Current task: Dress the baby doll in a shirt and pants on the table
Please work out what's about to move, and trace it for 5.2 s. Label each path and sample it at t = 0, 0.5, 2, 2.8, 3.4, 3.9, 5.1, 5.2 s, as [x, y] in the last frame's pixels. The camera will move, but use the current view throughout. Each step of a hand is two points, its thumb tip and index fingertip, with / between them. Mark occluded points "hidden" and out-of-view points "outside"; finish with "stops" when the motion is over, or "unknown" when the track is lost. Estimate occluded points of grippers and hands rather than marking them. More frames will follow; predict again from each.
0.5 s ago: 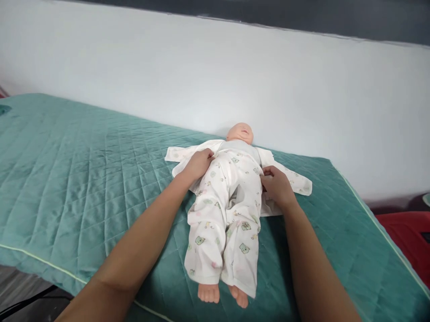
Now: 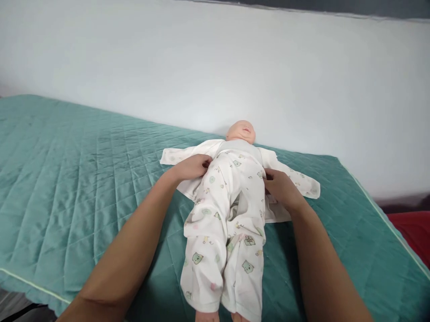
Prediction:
left hand: [206, 172]/[213, 173] [210, 174]/[219, 174] [216, 174]/[225, 168] [218, 175]/[224, 173] [224, 170]/[229, 169] [228, 166]/[228, 167] [221, 164]/[222, 170] [222, 166]/[224, 170]
right hand: [259, 181]/[260, 183] [256, 180]/[253, 174] [252, 178]/[247, 172] [252, 179]/[247, 173] [250, 179]/[245, 171] [252, 174]/[247, 168] [259, 170]/[255, 168] [260, 169]/[257, 165]

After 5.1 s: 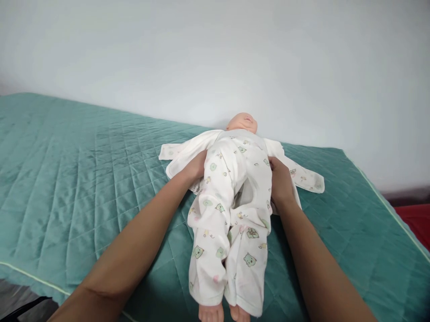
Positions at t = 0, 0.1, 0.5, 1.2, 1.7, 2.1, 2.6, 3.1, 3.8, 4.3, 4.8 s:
white patterned baby pants: [232, 213] [233, 212] [230, 214] [229, 215] [231, 204] [231, 202] [231, 205] [227, 209] [227, 204] [225, 206] [222, 217]
left hand: [220, 157]/[222, 164] [222, 159]/[224, 164] [212, 145]/[215, 147] [226, 147]/[224, 146] [223, 136]/[217, 139] [219, 137]/[219, 137] [216, 140]/[223, 140] [198, 180]/[202, 171] [198, 178]/[200, 167] [196, 176]/[197, 172] [194, 174]/[197, 171]
right hand: [260, 163]/[256, 161] [261, 162]/[258, 159] [265, 154]/[264, 153] [255, 156]/[256, 163] [250, 138]/[254, 146] [250, 136]/[254, 143] [255, 146]/[250, 141] [241, 245]/[240, 220] [222, 266]/[214, 262] [220, 271]/[210, 270] outside

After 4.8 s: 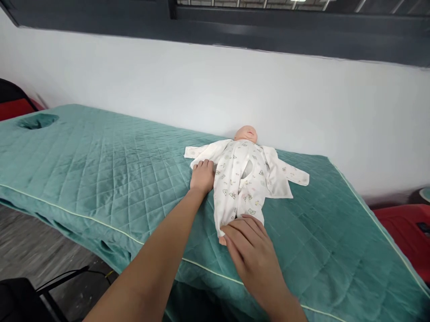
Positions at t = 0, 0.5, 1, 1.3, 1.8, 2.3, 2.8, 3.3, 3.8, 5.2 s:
white patterned baby pants: [240, 183] [240, 186] [239, 188] [239, 188] [241, 189] [241, 191] [242, 194] [242, 194] [242, 194] [241, 190]
left hand: [212, 168]/[213, 167] [212, 168]/[213, 167] [213, 167]/[213, 168] [214, 167]/[213, 167] [213, 167]/[213, 168] [212, 168]/[213, 168] [212, 167]/[213, 168] [212, 166]/[213, 167] [211, 167]/[213, 165] [223, 183]/[223, 185]
right hand: [233, 235]/[222, 234] [235, 235]/[232, 230] [237, 248]/[233, 242] [249, 256]/[245, 242] [252, 235]/[250, 235] [249, 254]/[249, 240] [275, 200]/[271, 199] [233, 162]/[228, 156] [270, 169]/[263, 163] [252, 198]/[244, 192]

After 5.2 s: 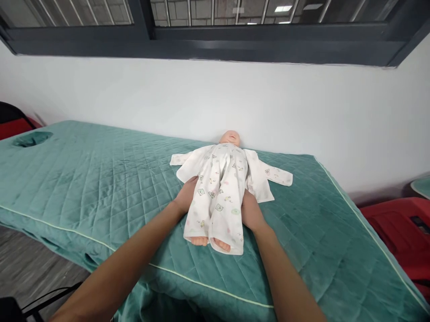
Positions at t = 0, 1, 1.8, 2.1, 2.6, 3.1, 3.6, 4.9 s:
white patterned baby pants: [219, 193] [217, 204] stops
white long-sleeved baby shirt: [227, 166] [228, 169] [229, 170] [223, 168] [226, 172] stops
left hand: [206, 188]/[207, 189] [184, 174]/[178, 171] [224, 186]/[227, 182] [207, 162]/[210, 161] [224, 142]/[226, 139] [222, 147]/[224, 146] [222, 144]/[222, 146] [225, 146]/[223, 143]
right hand: [232, 201]/[224, 195] [265, 189]/[269, 188] [265, 178]/[272, 184] [231, 169]/[239, 171] [228, 148]/[235, 148] [231, 150]/[232, 151] [233, 143]/[232, 145] [227, 149]/[224, 146]

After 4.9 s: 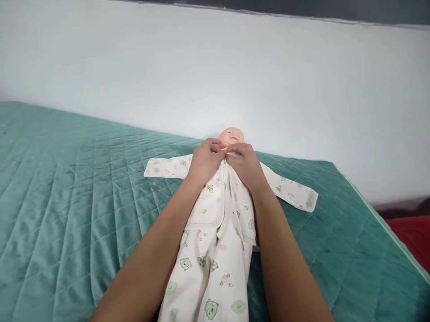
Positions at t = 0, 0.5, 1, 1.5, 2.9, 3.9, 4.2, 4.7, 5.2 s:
left hand: [226, 150]/[223, 145] [223, 158]/[224, 145] [222, 157]/[231, 151] [218, 153]/[231, 151] [217, 160]/[225, 161] [229, 162]/[229, 167] [229, 162]/[228, 166] [231, 164]/[233, 161] [223, 158]/[234, 150]
right hand: [229, 156]/[225, 151] [230, 160]/[228, 152] [235, 156]/[230, 152] [242, 160]/[228, 157] [225, 180]/[235, 160] [236, 169]/[233, 167] [231, 170]/[230, 165] [227, 175]/[229, 164] [237, 168]/[237, 160]

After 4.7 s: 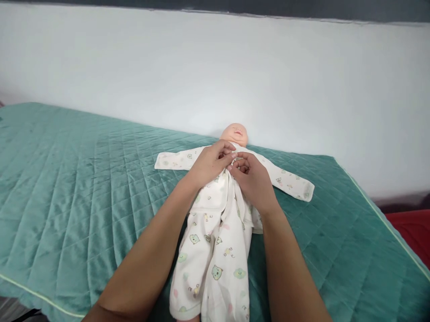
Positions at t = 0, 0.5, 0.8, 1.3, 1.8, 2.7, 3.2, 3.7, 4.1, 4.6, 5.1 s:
left hand: [234, 155]/[236, 153] [226, 151]/[236, 143] [226, 151]/[233, 146] [223, 153]/[232, 144] [225, 153]/[231, 146] [224, 152]/[233, 145] [224, 152]/[234, 145] [224, 152]/[230, 148] [220, 151]/[228, 147] [224, 172]/[227, 175] [230, 176]/[228, 181]
right hand: [230, 165]/[232, 156] [239, 159]/[239, 152] [232, 159]/[233, 149] [229, 157]/[230, 148] [231, 154]/[226, 149] [230, 155]/[228, 146] [234, 153]/[231, 147] [235, 154]/[229, 148] [243, 154]/[240, 147] [228, 177]/[235, 180] [236, 178]/[240, 185]

